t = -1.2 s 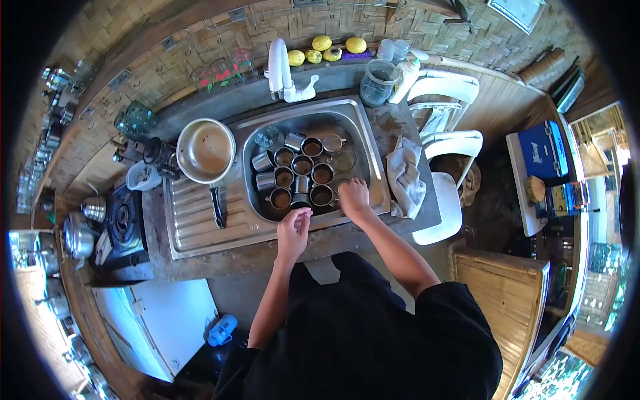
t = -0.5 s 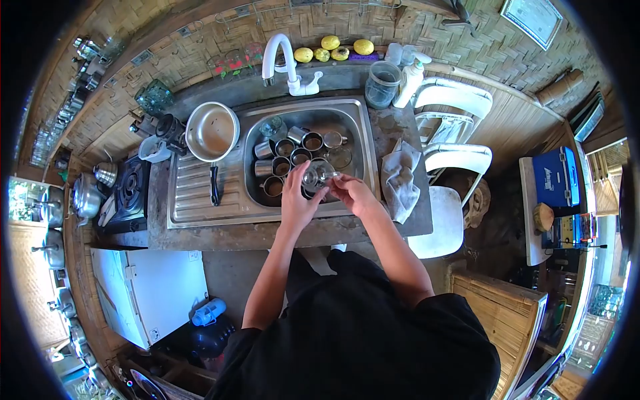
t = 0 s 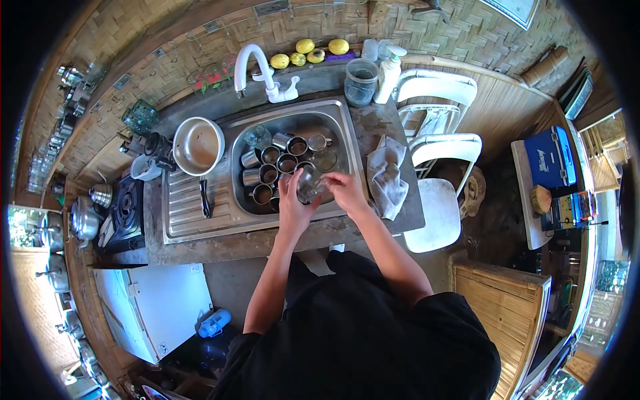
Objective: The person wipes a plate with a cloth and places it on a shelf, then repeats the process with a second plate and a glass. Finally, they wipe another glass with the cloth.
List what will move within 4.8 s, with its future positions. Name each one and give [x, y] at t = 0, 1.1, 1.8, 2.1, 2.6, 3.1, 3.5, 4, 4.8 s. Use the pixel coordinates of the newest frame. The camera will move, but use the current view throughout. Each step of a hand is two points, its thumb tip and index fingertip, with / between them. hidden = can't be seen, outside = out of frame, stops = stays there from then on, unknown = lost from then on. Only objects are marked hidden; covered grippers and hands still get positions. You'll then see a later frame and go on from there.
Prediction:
clear drinking glass: [310, 183] [325, 179] [327, 182] [334, 179] [338, 177] [328, 189] [332, 195] [338, 208] [326, 188]
grey cloth: [387, 177] [352, 183] [336, 207] [348, 225] [360, 196] [352, 225] [340, 208] [371, 194] [344, 222]
left hand: [320, 197]/[302, 168] [330, 183]/[325, 170] [344, 179]/[333, 177] [347, 181]/[342, 173] [358, 179]/[341, 179] [343, 191]/[332, 173] [347, 181]/[339, 192] [354, 181]/[348, 201] [337, 177]/[336, 176]
right hand: [326, 180]/[320, 180] [359, 184]/[353, 184] [332, 223]/[332, 208] [351, 202]/[343, 192] [345, 214]/[334, 201] [362, 193]/[346, 187] [349, 221]/[341, 217] [360, 217]/[344, 211] [341, 204]/[333, 200]

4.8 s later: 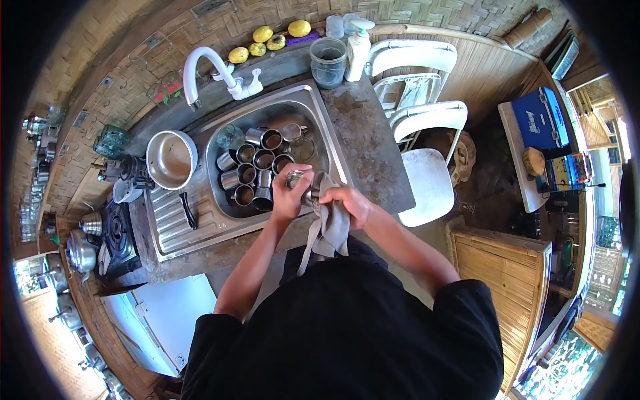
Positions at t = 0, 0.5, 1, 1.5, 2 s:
clear drinking glass: [303, 186] [276, 198] [270, 208] [271, 205] [273, 202]
grey cloth: [328, 218] [284, 199] [275, 219] [272, 225] [274, 211]
left hand: [312, 173]/[312, 171] [263, 173]/[287, 185] [259, 184]/[277, 200] [254, 188]/[269, 201] [259, 186]/[271, 191]
right hand: [321, 201]/[313, 197] [307, 212]/[288, 197] [289, 234]/[272, 214] [277, 220]/[274, 207] [263, 215]/[270, 200]

